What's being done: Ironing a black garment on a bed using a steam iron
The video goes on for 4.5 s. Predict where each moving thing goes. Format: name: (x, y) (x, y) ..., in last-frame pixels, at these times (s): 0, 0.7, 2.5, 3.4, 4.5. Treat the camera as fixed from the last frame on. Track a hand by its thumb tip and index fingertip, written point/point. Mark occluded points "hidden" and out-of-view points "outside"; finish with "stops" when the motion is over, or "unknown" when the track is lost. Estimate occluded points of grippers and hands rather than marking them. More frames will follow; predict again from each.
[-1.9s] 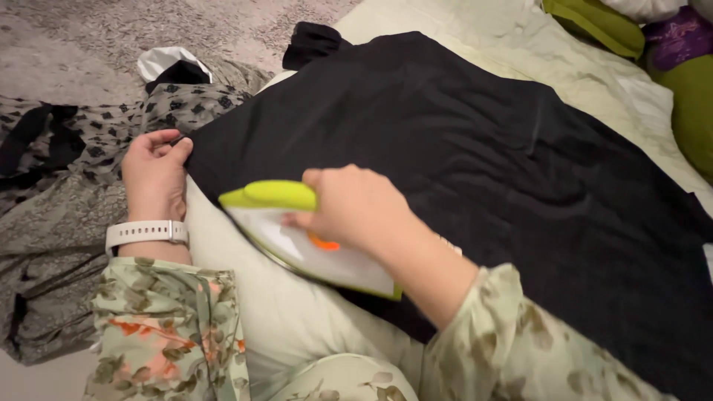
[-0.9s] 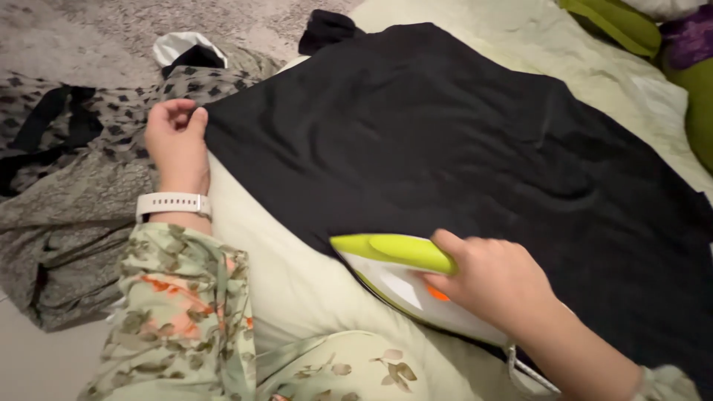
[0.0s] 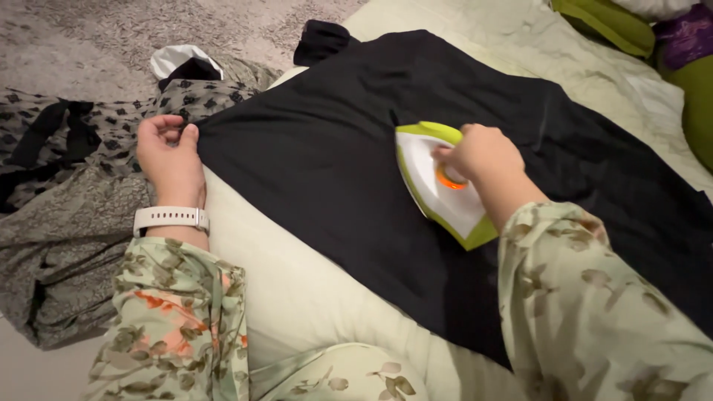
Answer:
green and white steam iron: (446, 183) (379, 236) (342, 212) (468, 176) (399, 157)
left hand: (190, 125)/(175, 120) (224, 140)/(192, 126) unknown
right hand: (434, 154)/(460, 144) (361, 216)/(401, 203) (318, 177)/(343, 185) (460, 127)/(469, 134) (385, 117)/(405, 107)

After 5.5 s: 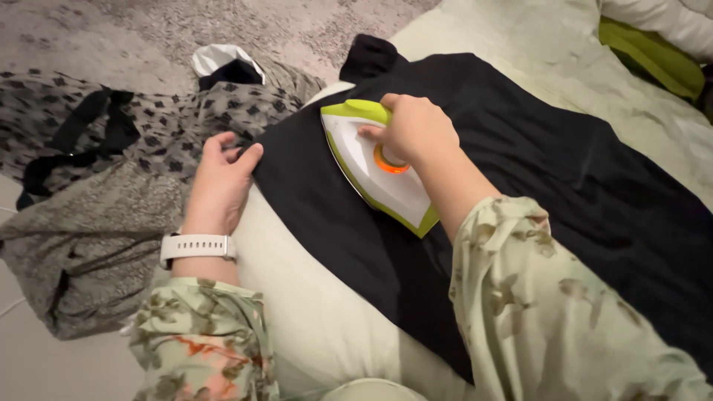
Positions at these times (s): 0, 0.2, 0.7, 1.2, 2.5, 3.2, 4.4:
green and white steam iron: (381, 163) (342, 166) (289, 164) (339, 153) (439, 311) (381, 157) (452, 176)
black satin garment: (507, 189) (503, 194) (503, 194) (503, 194) (499, 206) (488, 194) (496, 197)
left hand: (258, 144)/(230, 137) (217, 142)/(191, 138) (114, 197)/(103, 195) (154, 171)/(144, 161) (261, 146)/(246, 149) (234, 141)/(233, 142) (233, 144)/(228, 147)
right hand: (362, 135)/(378, 113) (315, 136)/(332, 114) (258, 145)/(270, 115) (318, 122)/(337, 108) (433, 295)/(434, 257) (369, 135)/(383, 108) (441, 155)/(456, 133)

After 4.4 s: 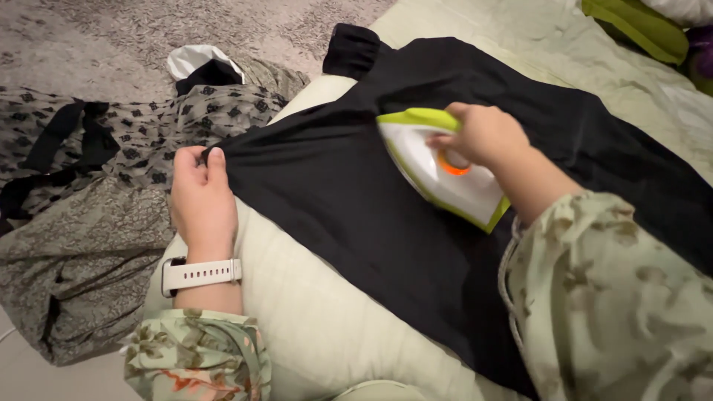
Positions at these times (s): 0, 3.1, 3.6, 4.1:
green and white steam iron: (444, 165) outside hidden hidden
black satin garment: (490, 184) (483, 227) (478, 228) (559, 267)
right hand: (432, 144)/(445, 120) outside outside outside

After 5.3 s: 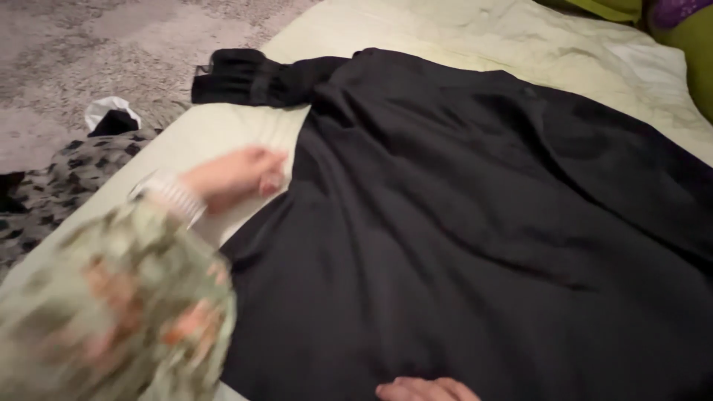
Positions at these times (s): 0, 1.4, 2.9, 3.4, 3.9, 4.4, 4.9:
green and white steam iron: hidden hidden outside outside outside (290, 298) (314, 187)
black satin garment: hidden (446, 221) (438, 239) (438, 239) (442, 271) (461, 260) (439, 239)
left hand: (288, 152)/(278, 176) (229, 295)/(232, 257) (308, 163)/(299, 146) unknown

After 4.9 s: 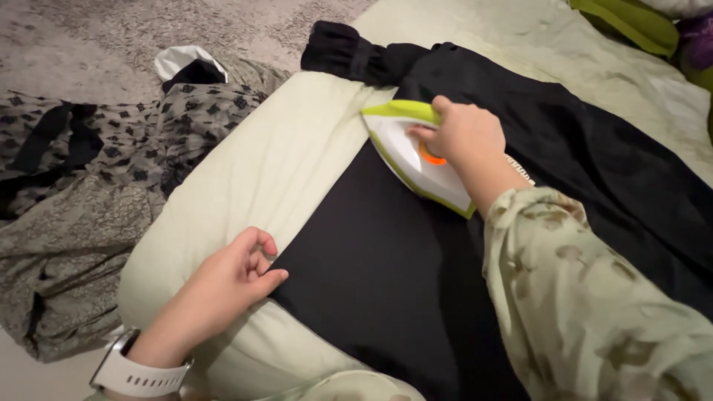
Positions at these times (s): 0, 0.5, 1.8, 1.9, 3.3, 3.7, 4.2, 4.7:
green and white steam iron: (421, 155) (422, 209) (430, 191) (424, 200) (518, 220) (448, 168) (416, 236) (409, 187)
black satin garment: (513, 217) (516, 221) (503, 219) (503, 219) (505, 236) (504, 228) stops
left hand: (281, 274)/(272, 263) (281, 276)/(268, 266) (270, 234)/(264, 245) (261, 207)/(260, 217) (343, 180)/(326, 200) (342, 202)/(314, 208) (277, 130)/(275, 145) (227, 113)/(233, 137)
right hand: (407, 128)/(441, 123) (396, 182)/(424, 165) (410, 164)/(436, 146) (405, 173)/(433, 160) (506, 183)/(534, 180) (438, 139)/(463, 133) (399, 208)/(426, 196) (399, 161)/(426, 148)

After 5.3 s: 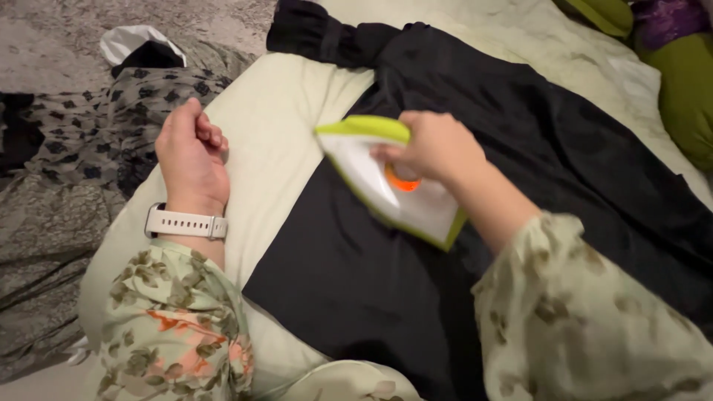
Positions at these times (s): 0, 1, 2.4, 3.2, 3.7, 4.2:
green and white steam iron: (393, 178) (399, 141) (529, 231) (415, 151) (403, 153) (417, 209)
black satin garment: (485, 206) (485, 206) (480, 225) (485, 214) (487, 209) (487, 209)
left hand: (193, 98)/(202, 125) (241, 118)/(250, 124) (327, 192)/(296, 199) (321, 196)/(291, 201) (309, 157)/(302, 178) (326, 160)/(316, 180)
right hand: (373, 155)/(396, 138) (387, 119)/(411, 100) (522, 203)/(550, 196) (410, 119)/(430, 112) (395, 123)/(417, 108) (405, 179)/(425, 166)

